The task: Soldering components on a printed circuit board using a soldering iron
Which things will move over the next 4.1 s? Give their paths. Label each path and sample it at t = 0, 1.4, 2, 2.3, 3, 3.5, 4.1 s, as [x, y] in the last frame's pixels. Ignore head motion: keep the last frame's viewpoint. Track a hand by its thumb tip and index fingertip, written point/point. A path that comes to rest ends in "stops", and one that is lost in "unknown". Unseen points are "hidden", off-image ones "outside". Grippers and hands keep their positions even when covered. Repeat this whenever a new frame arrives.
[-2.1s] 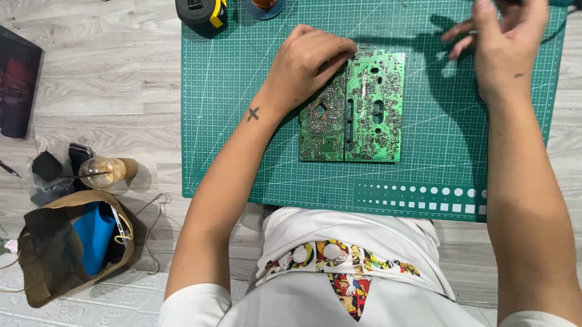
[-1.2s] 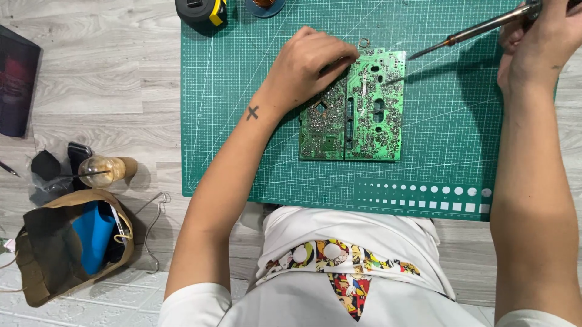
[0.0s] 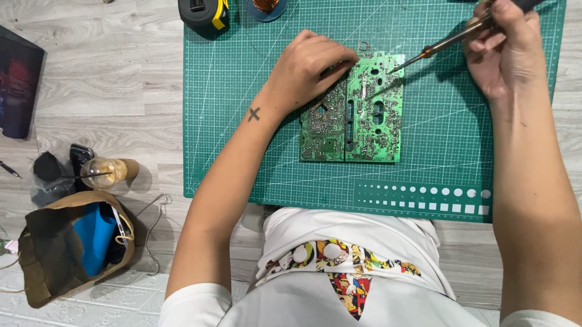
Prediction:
soldering iron with teal and black handle: [482, 23] [460, 33] stops
right hand: [493, 4]/[497, 9] [464, 14]/[456, 23] stops

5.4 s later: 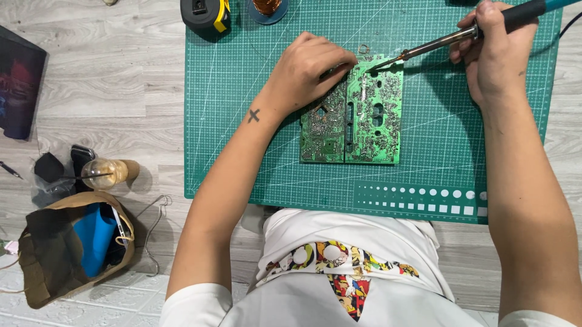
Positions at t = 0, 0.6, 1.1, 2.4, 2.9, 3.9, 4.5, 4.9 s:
soldering iron with teal and black handle: [473, 31] [472, 33] [471, 32] [469, 31] [467, 31] [465, 33] stops
right hand: [484, 6]/[477, 16] [482, 6]/[473, 22] [482, 7]/[478, 16] [479, 8]/[482, 12] [475, 11]/[475, 17] [475, 7]/[468, 20] [470, 11]/[469, 18] [470, 9]/[461, 22]

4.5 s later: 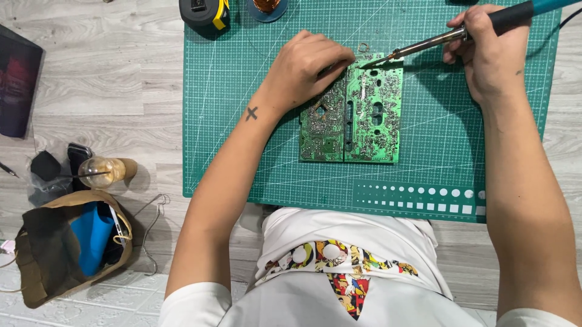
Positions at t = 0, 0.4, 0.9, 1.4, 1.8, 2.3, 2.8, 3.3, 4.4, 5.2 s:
soldering iron with teal and black handle: [461, 33] [462, 32] [459, 34] [459, 33] [459, 32] [465, 30] [470, 28] [472, 26] stops
right hand: [471, 10]/[469, 18] [471, 8]/[461, 21] [468, 12]/[465, 20] [468, 11]/[458, 22] [470, 9]/[461, 21] [475, 6]/[469, 17] [477, 6]/[471, 16] [481, 1]/[473, 14] stops

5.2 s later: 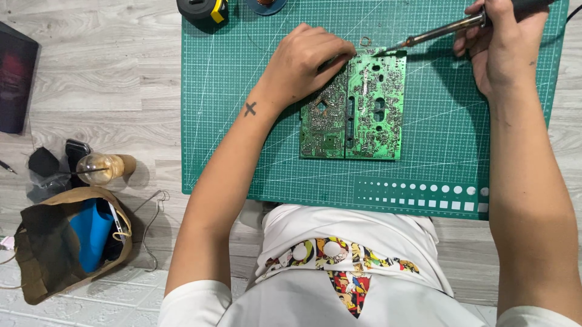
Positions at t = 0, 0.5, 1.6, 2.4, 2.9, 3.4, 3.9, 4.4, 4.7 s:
soldering iron with teal and black handle: [481, 18] [483, 17] [489, 15] [492, 15] [490, 17] [481, 19] [485, 6] [473, 16] [479, 31]
left hand: [347, 54]/[350, 57] [348, 55]/[351, 56] [347, 55]/[351, 56] [347, 56]/[350, 56] [347, 56]/[349, 55] [346, 57]/[351, 55] [346, 57]/[350, 52] [329, 68]/[329, 69] [336, 71]/[336, 71]
right hand: outside/[482, 7] outside/[490, 4] outside outside outside outside/[484, 7] outside outside [511, 9]/[467, 21]

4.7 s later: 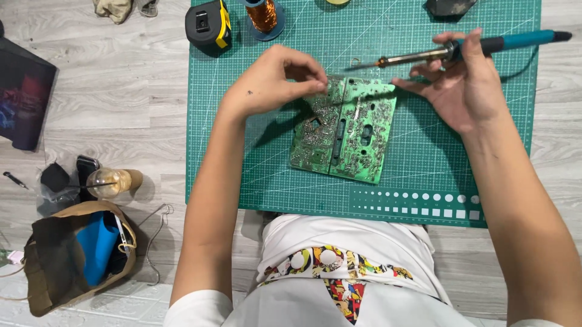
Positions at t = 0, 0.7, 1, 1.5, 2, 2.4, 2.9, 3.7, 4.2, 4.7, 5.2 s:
soldering iron with teal and black handle: [451, 52] [441, 148] [407, 170] [447, 141] [477, 87] [462, 74] [459, 80] stops
green printed circuit board: [344, 127] [341, 137] [338, 130] [336, 117] stops
left hand: [326, 88]/[326, 88] [353, 80]/[353, 81] [378, 77]/[378, 78] [367, 61]/[368, 64] [346, 92]/[353, 78] [339, 92]/[342, 90] [339, 86]/[341, 83] [339, 88]/[343, 87] stops
right hand: [476, 33]/[441, 43] [465, 135]/[428, 144] [417, 146]/[387, 166] [470, 118]/[421, 133] [467, 78]/[468, 84] [454, 60]/[449, 71] [453, 65]/[450, 75] stops

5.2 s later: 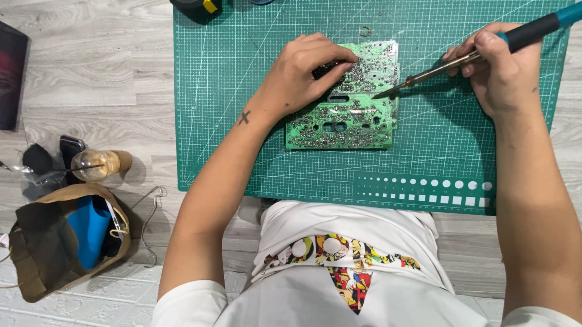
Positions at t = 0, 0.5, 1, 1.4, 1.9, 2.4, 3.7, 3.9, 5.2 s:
soldering iron with teal and black handle: [482, 53] [484, 53] [485, 53] [483, 52] [487, 51] [490, 52] [494, 50] [493, 51] [492, 57]
right hand: [477, 35]/[471, 51] [478, 35]/[472, 50] [478, 36]/[473, 54] [477, 32]/[472, 49] [481, 32]/[476, 51] [482, 34]/[479, 51] [489, 28]/[485, 40] [487, 30]/[485, 45] [482, 38]/[478, 51]

